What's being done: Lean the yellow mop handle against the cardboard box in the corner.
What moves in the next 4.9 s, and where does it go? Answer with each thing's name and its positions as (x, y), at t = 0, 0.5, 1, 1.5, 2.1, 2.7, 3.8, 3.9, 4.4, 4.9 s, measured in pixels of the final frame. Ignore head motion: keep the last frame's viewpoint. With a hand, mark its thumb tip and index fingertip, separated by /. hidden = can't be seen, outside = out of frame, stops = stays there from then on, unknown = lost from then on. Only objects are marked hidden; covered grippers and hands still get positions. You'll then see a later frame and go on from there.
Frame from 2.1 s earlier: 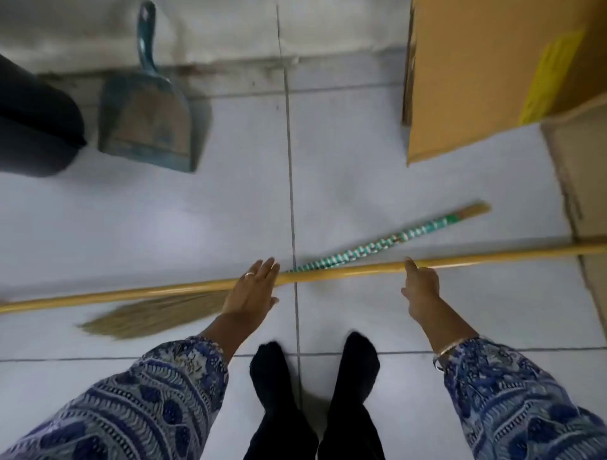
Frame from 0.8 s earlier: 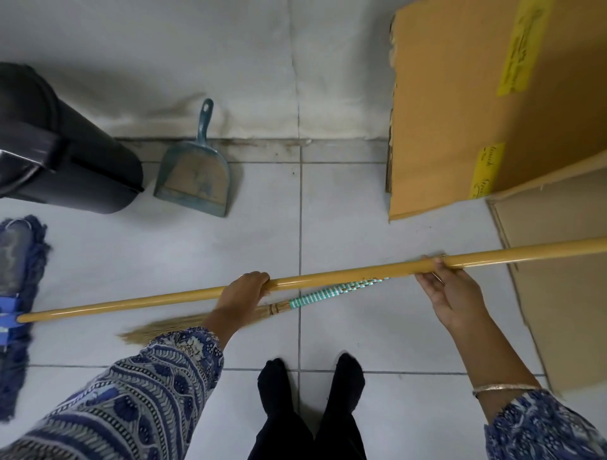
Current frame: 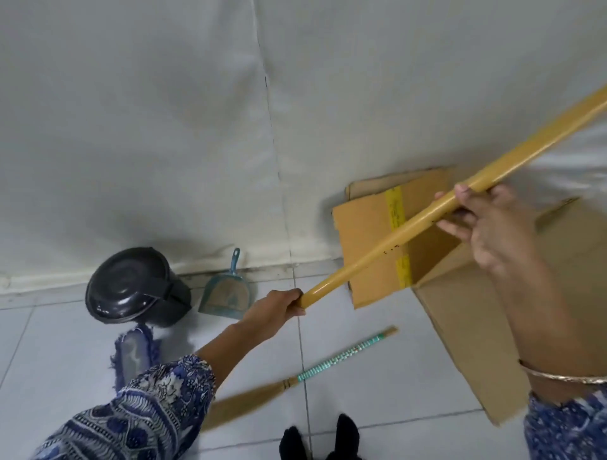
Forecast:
dust mop with yellow handle: (356, 267) (507, 79) outside outside outside outside outside outside outside outside
left hand: (305, 308)/(302, 308) (370, 229)/(352, 231) outside outside outside outside (600, 101)/(592, 100) (597, 101)/(590, 100) outside/(584, 87) (521, 152)/(499, 146)

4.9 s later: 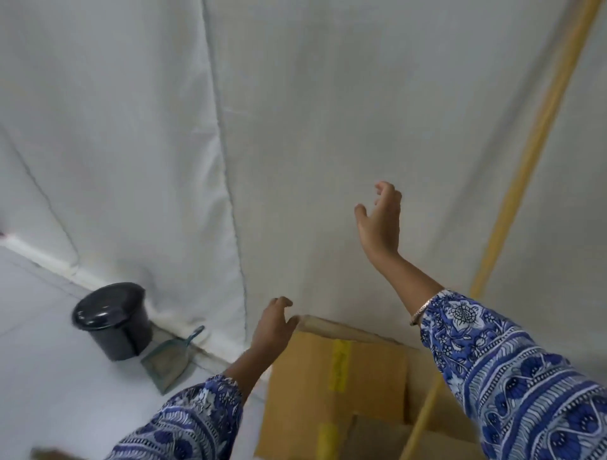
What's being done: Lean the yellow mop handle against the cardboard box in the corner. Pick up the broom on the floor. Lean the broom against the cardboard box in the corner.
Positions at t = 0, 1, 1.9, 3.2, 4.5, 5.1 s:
grass broom with green striped handle: (52, 454) (52, 454) outside (176, 350) outside outside
left hand: (296, 314)/(289, 302) (95, 406)/(96, 404) outside (265, 364)/(261, 358) outside outside
right hand: (362, 205)/(376, 185) (190, 388)/(201, 386) outside (287, 285)/(297, 284) outside (529, 454)/(527, 444)

